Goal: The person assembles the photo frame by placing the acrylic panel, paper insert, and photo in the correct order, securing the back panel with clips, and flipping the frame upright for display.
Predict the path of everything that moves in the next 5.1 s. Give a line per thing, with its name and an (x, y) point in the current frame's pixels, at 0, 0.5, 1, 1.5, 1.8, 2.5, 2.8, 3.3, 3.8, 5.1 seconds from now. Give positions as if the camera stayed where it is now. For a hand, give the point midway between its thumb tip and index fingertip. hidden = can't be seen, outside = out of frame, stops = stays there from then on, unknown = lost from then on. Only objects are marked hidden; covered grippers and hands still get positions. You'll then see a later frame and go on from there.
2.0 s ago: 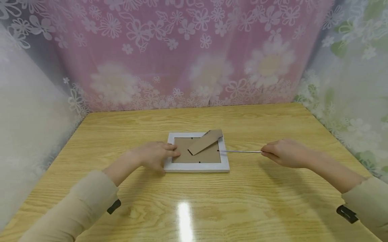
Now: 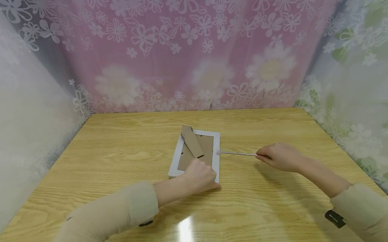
screwdriver with black and yellow handle: (257, 155) (256, 153) (255, 153) (255, 153) (255, 154) (253, 152) (252, 148) (252, 144) (252, 147) (252, 151)
left hand: (216, 184) (198, 177) (193, 175) (194, 176) (194, 176) (192, 175) (191, 175) (191, 175) (191, 174) (192, 172)
right hand: (261, 159) (259, 157) (258, 156) (256, 156) (258, 158) (253, 155) (253, 152) (255, 150) (255, 151) (252, 153)

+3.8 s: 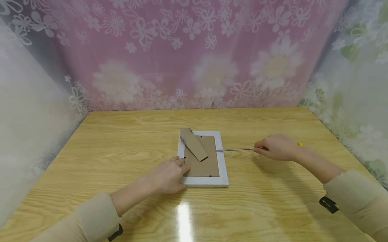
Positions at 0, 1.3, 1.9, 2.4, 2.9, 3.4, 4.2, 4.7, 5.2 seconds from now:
screwdriver with black and yellow handle: (256, 149) (256, 152) (256, 146) (250, 138) (243, 131) (246, 135) (252, 141) (250, 139) (250, 138)
right hand: (259, 153) (256, 155) (260, 150) (257, 142) (251, 133) (253, 139) (257, 146) (257, 143) (255, 143)

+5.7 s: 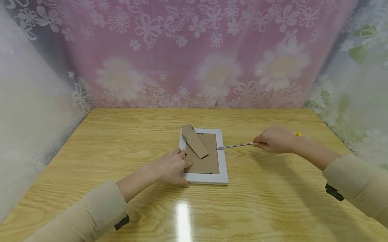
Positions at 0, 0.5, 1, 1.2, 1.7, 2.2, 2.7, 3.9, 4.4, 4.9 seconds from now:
screwdriver with black and yellow handle: (256, 143) (256, 145) (256, 142) (255, 141) (251, 136) (241, 131) (231, 131) (253, 139) (255, 141) (255, 143)
right hand: (260, 148) (259, 149) (261, 147) (261, 146) (259, 140) (253, 131) (238, 131) (259, 144) (260, 146) (261, 147)

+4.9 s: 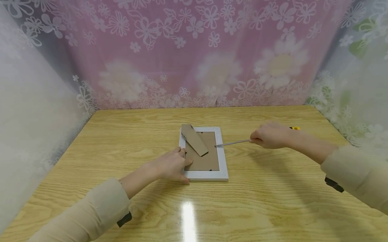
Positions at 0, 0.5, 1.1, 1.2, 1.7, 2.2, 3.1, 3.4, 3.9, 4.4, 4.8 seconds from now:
screwdriver with black and yellow handle: (254, 140) (250, 135) (242, 128) (241, 128) (236, 129) (245, 132) (266, 136) (272, 139) (272, 146) (269, 158) (267, 162)
left hand: (195, 171) (195, 172) (195, 171) (195, 171) (195, 172) (195, 173) (188, 170) (193, 170) (195, 172) (204, 176) (208, 176)
right hand: (260, 144) (257, 139) (250, 130) (249, 130) (246, 130) (252, 137) (266, 139) (272, 143) (274, 151) (271, 162) (270, 168)

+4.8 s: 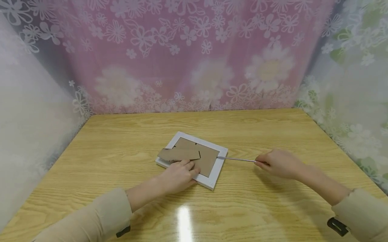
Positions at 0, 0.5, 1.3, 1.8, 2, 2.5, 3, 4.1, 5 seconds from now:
screwdriver with black and yellow handle: (258, 161) (256, 166) (254, 170) (254, 167) (255, 165) (254, 161) (253, 155) (229, 137) (210, 129)
left hand: (203, 176) (201, 174) (198, 173) stops
right hand: (261, 166) (258, 168) (255, 172) (257, 171) (257, 169) (259, 167) (258, 161) (233, 135) (216, 125)

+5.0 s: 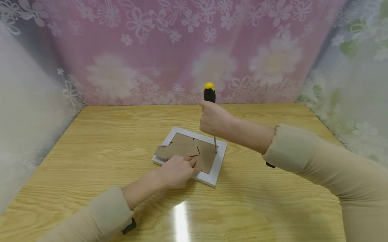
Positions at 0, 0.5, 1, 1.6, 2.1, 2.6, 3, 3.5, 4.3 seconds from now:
screwdriver with black and yellow handle: (213, 126) (201, 125) (188, 127) (197, 125) (239, 132) (258, 145) (257, 154) (257, 163) (255, 164)
right hand: (219, 121) (207, 126) (198, 134) (204, 128) (252, 132) (262, 150) (258, 158) (258, 165) (256, 166)

